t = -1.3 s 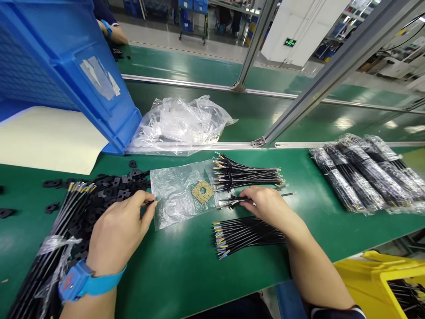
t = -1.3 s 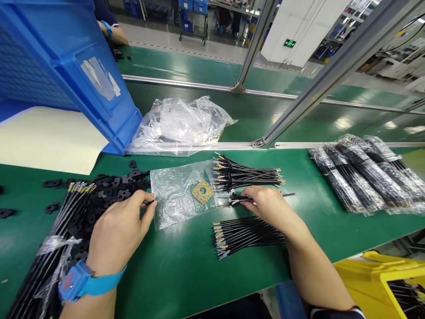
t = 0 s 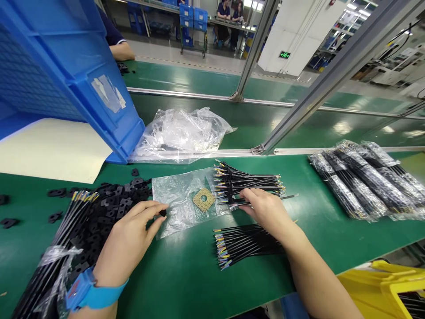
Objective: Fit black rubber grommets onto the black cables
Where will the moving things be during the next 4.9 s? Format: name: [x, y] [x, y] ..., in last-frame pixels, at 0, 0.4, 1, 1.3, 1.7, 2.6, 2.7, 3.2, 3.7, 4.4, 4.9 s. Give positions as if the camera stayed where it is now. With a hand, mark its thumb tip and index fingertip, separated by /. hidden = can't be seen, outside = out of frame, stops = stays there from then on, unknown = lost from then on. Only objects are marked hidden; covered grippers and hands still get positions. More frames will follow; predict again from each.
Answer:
black rubber grommet: [163, 213] [163, 208] [172, 210] [174, 212] [187, 221] [198, 230] [200, 233] [204, 243] [208, 246] [234, 204] [230, 207]
black cable: hidden hidden [240, 220] [239, 221] [228, 230] [235, 232] [234, 234] [226, 243] [228, 245] [255, 202] [252, 202]
left hand: [167, 216]/[167, 208] [168, 215]/[165, 202] [174, 217]/[171, 204] [180, 217]/[178, 205] [190, 226]/[191, 214] [205, 236]/[203, 222] [208, 239]/[205, 226] [210, 246]/[212, 234] [216, 249]/[217, 238] [186, 222]/[183, 209] [183, 222]/[181, 213]
right hand: [245, 202]/[244, 199] [232, 214]/[215, 204] [226, 213]/[218, 211] [229, 214]/[217, 207] [228, 229]/[215, 219] [225, 240]/[215, 230] [228, 241]/[218, 232] [218, 244]/[211, 243] [213, 246]/[214, 253] [240, 201]/[236, 199] [245, 205]/[245, 206]

